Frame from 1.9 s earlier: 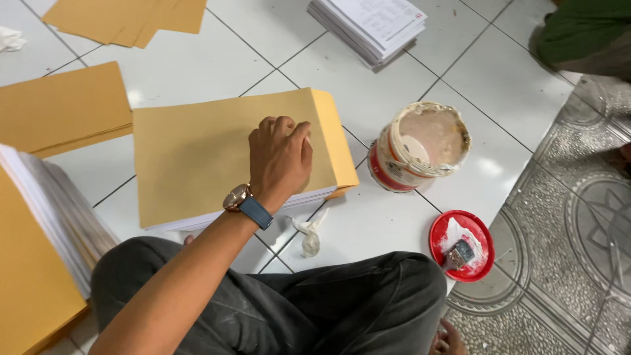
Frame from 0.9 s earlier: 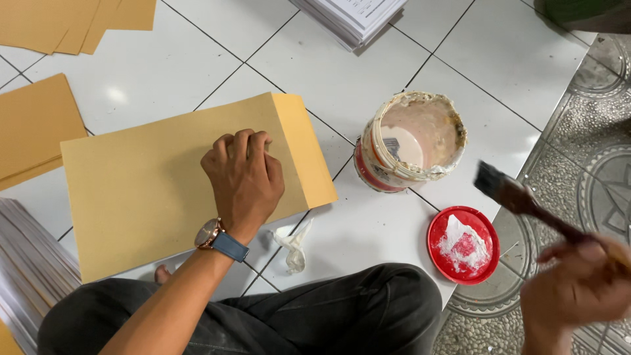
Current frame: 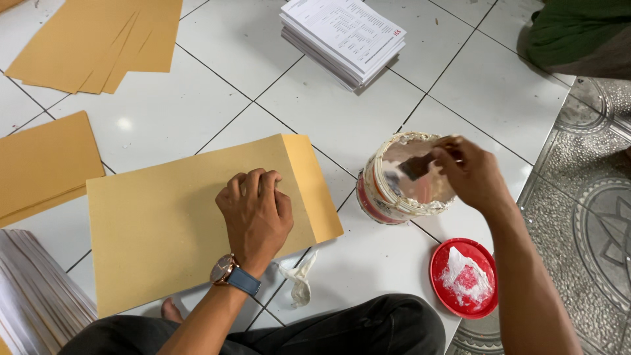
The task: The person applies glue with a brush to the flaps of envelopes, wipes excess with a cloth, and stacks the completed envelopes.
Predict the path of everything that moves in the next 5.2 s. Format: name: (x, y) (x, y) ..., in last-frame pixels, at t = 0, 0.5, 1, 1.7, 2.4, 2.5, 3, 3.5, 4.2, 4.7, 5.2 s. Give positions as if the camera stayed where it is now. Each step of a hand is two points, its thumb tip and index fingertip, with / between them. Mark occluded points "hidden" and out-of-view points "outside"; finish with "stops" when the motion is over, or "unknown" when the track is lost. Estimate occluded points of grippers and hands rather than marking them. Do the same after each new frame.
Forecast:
paintbrush with dark handle: (430, 160) (356, 176) (326, 145) (315, 121) (330, 198) (302, 142) (326, 254) (282, 125) (454, 304) (453, 310) (453, 310)
left hand: (274, 193)/(278, 180) (235, 199)/(237, 173) (236, 199)/(240, 175) (235, 200)/(240, 176) (231, 207)/(236, 176) (231, 210)/(235, 177) (230, 206)/(234, 177) (227, 206)/(232, 178) (230, 210)/(236, 180) (234, 208)/(244, 182) (235, 207)/(245, 182)
right hand: (435, 152)/(437, 146) (384, 163)/(376, 166) (346, 125)/(339, 131) (328, 99)/(324, 106) (335, 189)/(325, 184) (310, 142)/(301, 141) (330, 243)/(319, 241) (282, 127)/(278, 126) (467, 323)/(465, 332) (333, 255)/(321, 248) (328, 249)/(318, 245)

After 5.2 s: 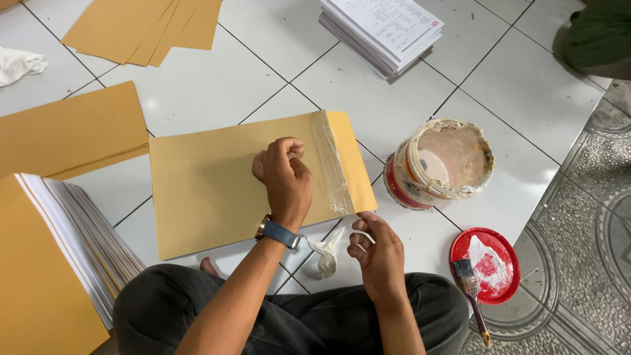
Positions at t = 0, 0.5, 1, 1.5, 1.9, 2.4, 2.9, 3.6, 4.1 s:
small white cloth: (326, 255) (326, 255) (326, 255) (381, 228) (341, 180) (338, 172) (334, 160) (355, 223) (352, 209)
left hand: (287, 172)/(299, 148) (328, 158)/(322, 157) (322, 161)/(319, 174) (316, 165)/(315, 174) stops
right hand: (370, 217)/(359, 214) (352, 191)/(345, 184) (346, 242)/(346, 230) (386, 224)/(376, 225) (339, 171)/(344, 164) (332, 163)/(339, 163) (332, 151)/(334, 151) (349, 206)/(354, 206) (344, 191)/(349, 192)

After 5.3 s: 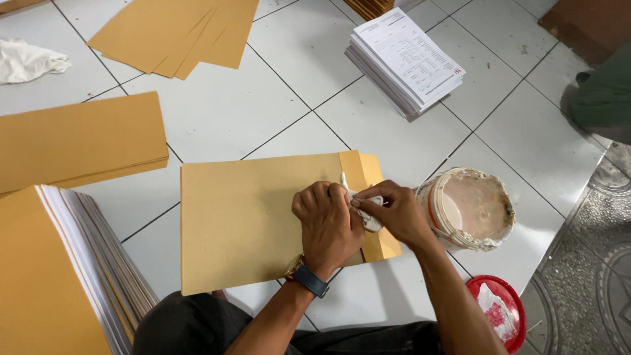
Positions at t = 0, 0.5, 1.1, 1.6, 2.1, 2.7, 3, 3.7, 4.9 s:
small white cloth: (367, 210) (351, 192) (375, 267) (363, 262) (340, 176) (363, 245) (357, 202) (360, 200) outside
left hand: (352, 211)/(343, 205) (347, 216)/(341, 204) (338, 212)/(340, 195) (327, 212)/(332, 189) (320, 208)/(329, 186) (347, 204)/(339, 183) (348, 205)/(341, 187) (347, 205)/(340, 189) (305, 307)/(295, 254)
right hand: (354, 197)/(355, 192) (346, 186)/(347, 179) (364, 253)/(364, 243) (354, 250)/(355, 243) (334, 168)/(344, 169) (372, 231)/(372, 225) (365, 195)/(370, 191) (367, 195)/(369, 198) (366, 278)/(381, 251)

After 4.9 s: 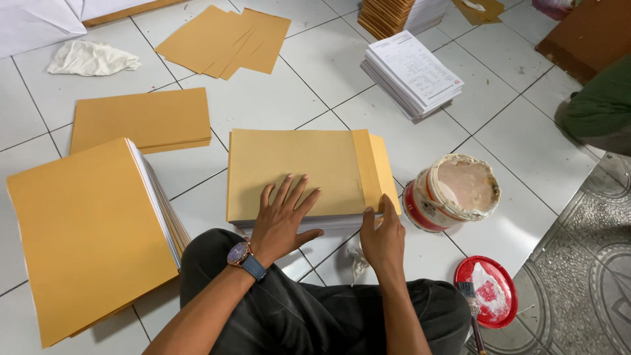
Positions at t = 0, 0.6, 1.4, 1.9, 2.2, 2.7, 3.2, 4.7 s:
small white cloth: (357, 261) (357, 261) (366, 256) (310, 166) (316, 167) (315, 164) (269, 138) (270, 140)
filled manila envelope: (301, 174) (302, 170) (255, 230) (257, 242) (261, 228) (267, 233) (269, 234) (269, 240)
left hand: (323, 232)/(318, 191) (301, 201)/(311, 183) (235, 200)/(236, 190) (266, 187)/(264, 176) (266, 180)/(261, 176) (270, 180)/(264, 176) stops
right hand: (371, 209)/(384, 195) (391, 171)/(386, 163) (366, 251)/(363, 247) (310, 177)/(310, 176) (319, 170)/(313, 162) (312, 167)/(314, 161) (271, 146)/(274, 139) (266, 143)/(268, 138)

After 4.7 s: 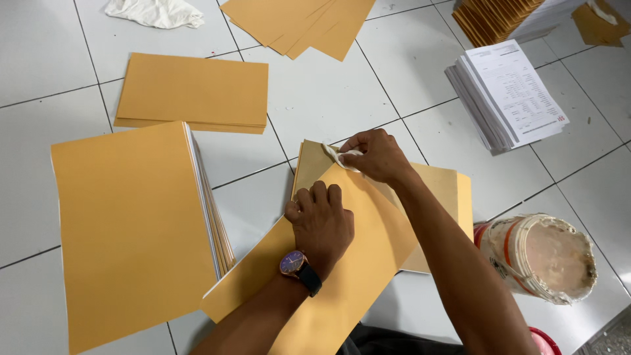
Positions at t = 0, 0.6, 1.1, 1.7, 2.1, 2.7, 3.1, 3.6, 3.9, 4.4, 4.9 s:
small white cloth: (343, 158) (406, 216) (402, 311) (411, 305) stops
filled manila envelope: (315, 268) (304, 263) (314, 253) (348, 275) (228, 230) (161, 225) (160, 223) (144, 210) stops
left hand: (334, 211)/(331, 204) (335, 210)/(332, 205) (309, 227)/(281, 223) outside/(254, 339) outside/(49, 307) (54, 263)/(43, 243) (54, 255)/(42, 242) (89, 237)/(44, 222) (333, 241)/(332, 213) (437, 228)/(438, 219) (434, 221)/(440, 213)
right hand: (341, 164)/(342, 156) (412, 223)/(408, 214) (398, 311)/(396, 312) (370, 333)/(384, 299) (244, 318)/(257, 278) (155, 230)/(180, 198) (167, 215)/(182, 187) (213, 323)/(208, 294) outside/(439, 348) outside outside

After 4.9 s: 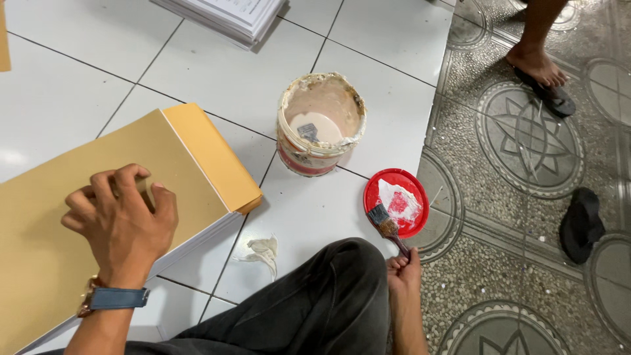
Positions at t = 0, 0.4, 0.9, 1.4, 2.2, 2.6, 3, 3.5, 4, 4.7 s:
paintbrush with dark handle: (393, 237) (410, 184) (296, 120) (303, 125) (239, 140) (198, 113) (172, 94) (160, 70) (193, 183) (199, 164)
left hand: (149, 190)/(140, 179) (148, 186)/(138, 175) (143, 186)/(132, 178) (145, 188)/(131, 181) (142, 188)/(126, 182) (142, 188)/(126, 182) (140, 187)/(126, 181) (141, 189)/(127, 183) (134, 193)/(123, 185) (134, 189)/(120, 182)
right hand: (417, 246)/(409, 259) (443, 203)/(429, 196) (296, 121)/(303, 124) (299, 124)/(307, 122) (286, 107)/(271, 128) (233, 85)/(227, 107) (197, 56)/(198, 82) (185, 42)/(184, 69) (247, 151)/(249, 163) (254, 119)/(266, 164)

